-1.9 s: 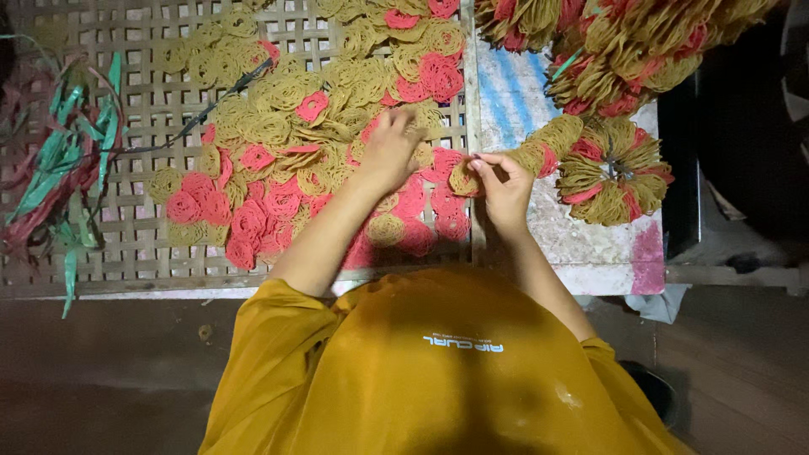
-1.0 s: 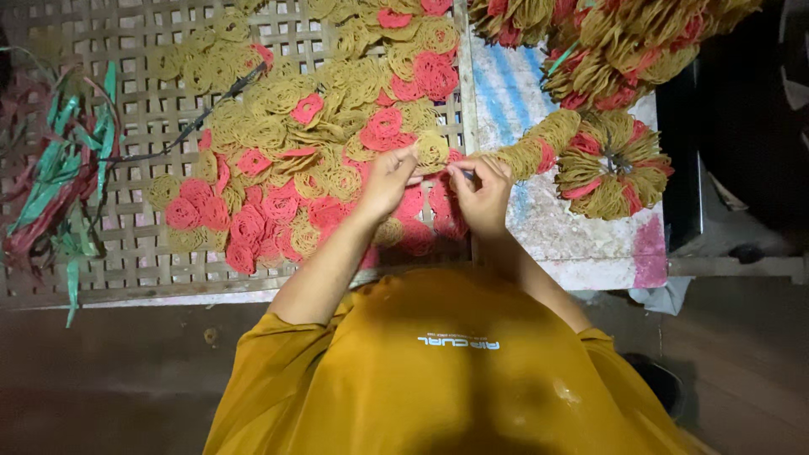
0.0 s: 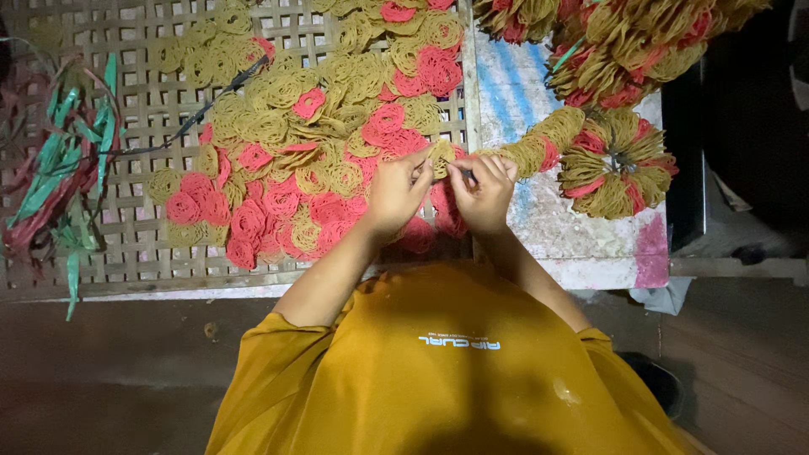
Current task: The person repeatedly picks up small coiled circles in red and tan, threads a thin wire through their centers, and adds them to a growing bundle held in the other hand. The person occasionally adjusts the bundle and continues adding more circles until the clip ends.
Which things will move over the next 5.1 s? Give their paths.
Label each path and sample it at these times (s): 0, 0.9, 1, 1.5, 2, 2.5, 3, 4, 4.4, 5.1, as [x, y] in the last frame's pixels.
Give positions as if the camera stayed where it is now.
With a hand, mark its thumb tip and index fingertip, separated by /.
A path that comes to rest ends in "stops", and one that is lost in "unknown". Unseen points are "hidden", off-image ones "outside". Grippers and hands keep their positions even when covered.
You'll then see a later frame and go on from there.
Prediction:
tan coiled circle: [441, 159] [440, 160] [441, 159] [442, 162] [440, 165] [442, 167] [447, 170] [456, 176] hidden hidden
left hand: [431, 163]/[436, 141] [432, 162]/[434, 142] [432, 162]/[435, 142] [434, 163]/[436, 140] [432, 168]/[434, 149] [435, 166]/[438, 148] [424, 167]/[440, 160] [441, 164]/[442, 156] [436, 157]/[441, 137] [391, 150]/[406, 137]
right hand: [450, 168]/[456, 167] [451, 170]/[456, 168] [451, 170]/[456, 168] [449, 171]/[453, 167] [449, 171]/[452, 169] [448, 172]/[451, 169] [452, 173]/[455, 169] [460, 175]/[455, 157] [452, 162]/[450, 152] [432, 171]/[438, 169]

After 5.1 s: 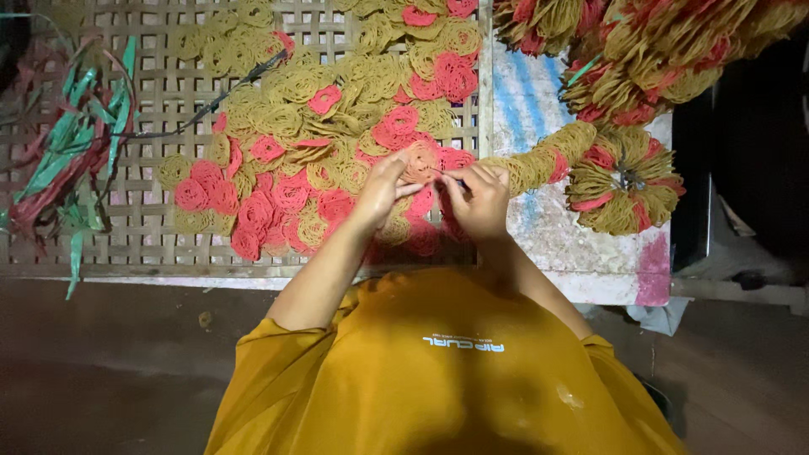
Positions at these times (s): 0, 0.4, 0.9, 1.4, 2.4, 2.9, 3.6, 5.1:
orange-tan coiled circle: [421, 161] [439, 167] [446, 167] [449, 175] [456, 190] hidden hidden hidden
tan coiled circle: hidden hidden hidden hidden [396, 199] [414, 175] [440, 177] hidden
left hand: [403, 154]/[418, 142] [432, 170]/[447, 153] [437, 172]/[449, 155] [438, 179]/[449, 162] [399, 211]/[410, 174] [408, 161]/[418, 146] [429, 177]/[446, 158] [411, 136]/[424, 137]
right hand: [443, 178]/[449, 176] [447, 179]/[454, 179] [453, 178]/[457, 178] [453, 175]/[457, 178] [465, 176]/[463, 176] [441, 185]/[446, 186] [444, 182]/[452, 186] [457, 165]/[463, 167]

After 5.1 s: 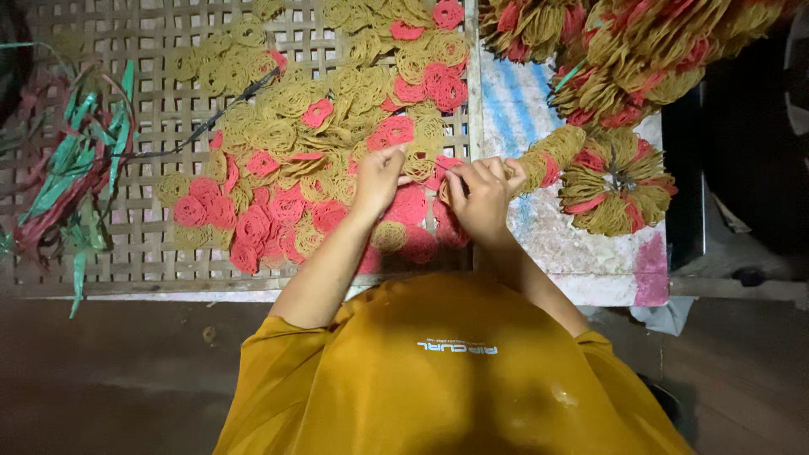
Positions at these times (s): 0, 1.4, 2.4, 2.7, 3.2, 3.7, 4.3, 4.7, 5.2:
tan coiled circle: [418, 162] [450, 183] hidden hidden hidden hidden hidden hidden hidden
tan coiled circle: hidden hidden [429, 151] [445, 170] [451, 190] hidden hidden hidden hidden
tan coiled circle: hidden hidden hidden hidden hidden [361, 144] [428, 163] [438, 193] [445, 193]
left hand: [404, 145]/[416, 146] [356, 135]/[361, 126] [419, 166]/[418, 162] [434, 177]/[440, 167] [449, 172]/[458, 164] [367, 149]/[365, 144] [411, 169]/[412, 164] [432, 179]/[440, 171] [440, 165]/[447, 159]

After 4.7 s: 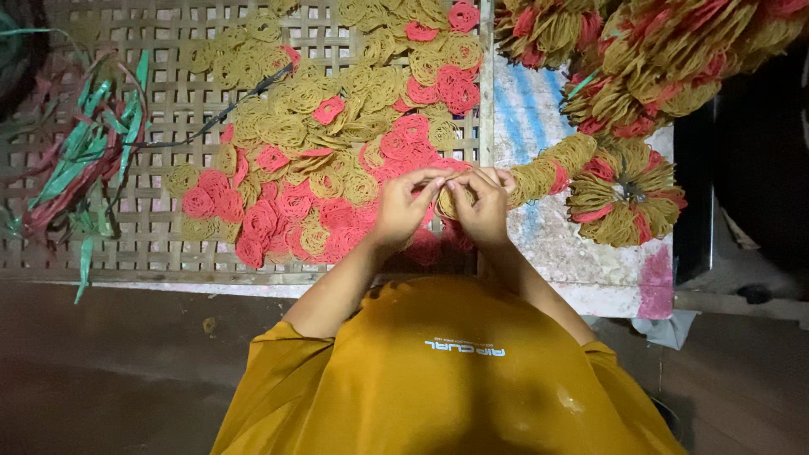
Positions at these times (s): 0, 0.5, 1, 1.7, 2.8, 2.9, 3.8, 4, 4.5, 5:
tan coiled circle: hidden hidden [385, 133] [451, 176] [454, 194] [453, 199] hidden hidden hidden hidden
red coiled circle: hidden hidden hidden [411, 130] [413, 124] [421, 128] [451, 167] [452, 174] [446, 183] [442, 190]
left hand: [442, 183]/[450, 176] [451, 170]/[458, 164] [377, 136]/[380, 133] [433, 184]/[446, 167] [416, 129]/[417, 112] [411, 122]/[414, 113] [433, 175]/[443, 162] [437, 176]/[448, 168] [437, 157]/[447, 137] [394, 146]/[397, 135]
right hand: [449, 184]/[453, 184] [460, 181]/[460, 178] [456, 182]/[455, 181] [448, 181]/[452, 178] [468, 176]/[466, 179] [463, 177]/[464, 177] [451, 179]/[453, 179] [451, 181]/[453, 177] [456, 173]/[455, 175] [443, 184]/[442, 182]

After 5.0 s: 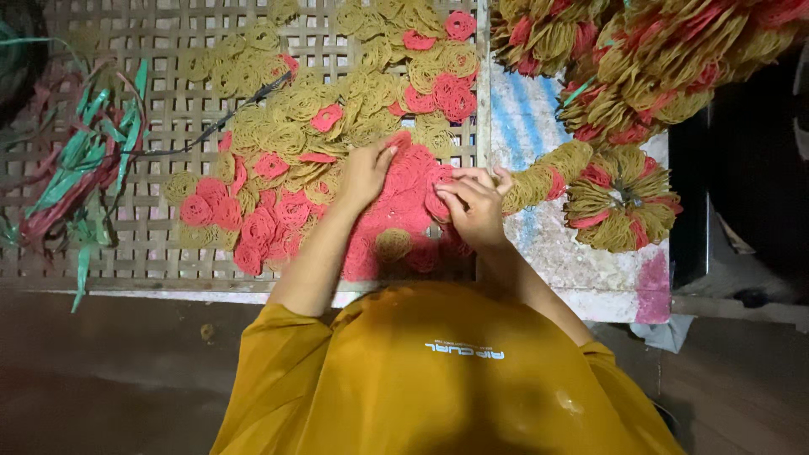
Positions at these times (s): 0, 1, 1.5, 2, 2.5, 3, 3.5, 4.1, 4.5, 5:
string of threaded tan and red coils: [533, 183] [530, 185] [520, 196] [503, 201] [504, 201] [495, 203] [491, 203] stops
red coiled circle: [397, 145] [429, 164] [435, 183] hidden hidden hidden hidden hidden hidden hidden
left hand: [392, 152]/[394, 141] [419, 172]/[430, 153] [423, 181]/[431, 175] [413, 194]/[404, 168] [406, 194]/[402, 177] [387, 186]/[382, 171] [397, 195]/[394, 180] stops
right hand: [440, 190]/[440, 188] [441, 177]/[441, 179] [437, 196]/[439, 193] [615, 155]/[617, 154] [595, 142]/[607, 149] [591, 179]/[596, 164] [576, 181]/[571, 167] [579, 156]/[574, 153] [572, 162]/[569, 152] [570, 159]/[563, 159]

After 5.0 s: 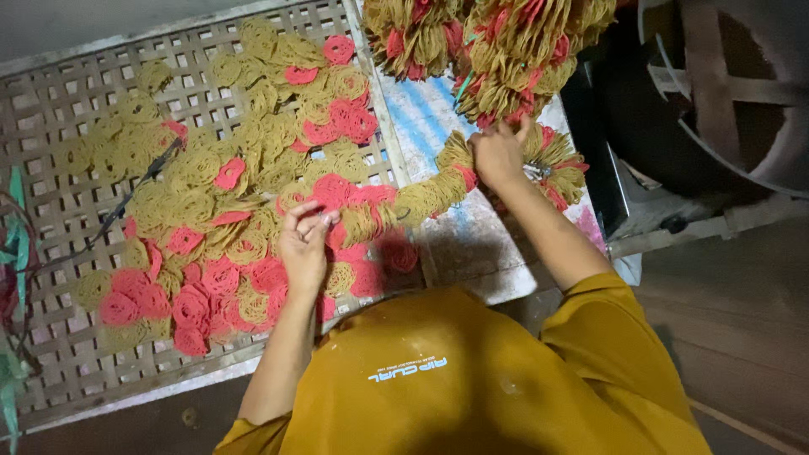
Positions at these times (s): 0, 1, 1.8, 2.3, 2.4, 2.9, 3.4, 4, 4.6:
string of threaded tan and red coils: [415, 201] [492, 231] [480, 238] [493, 228] stops
tan coiled circle: hidden hidden hidden hidden hidden [364, 189] [380, 190] [397, 198] [416, 205]
left hand: [324, 217]/[316, 204] [405, 152]/[404, 152] [396, 216]/[396, 213] [313, 180]/[303, 165] [279, 170]/[259, 144] [354, 189]/[365, 175] [377, 200]/[383, 180] [384, 200]/[387, 190] [313, 146]/[309, 135]
right hand: [477, 139]/[471, 140] [575, 237]/[565, 246] [557, 219]/[553, 210] [413, 200]/[409, 201] [412, 198]/[409, 199] [393, 201]/[395, 200] [392, 195]/[394, 195] [394, 201]/[398, 199] [419, 189]/[417, 186]

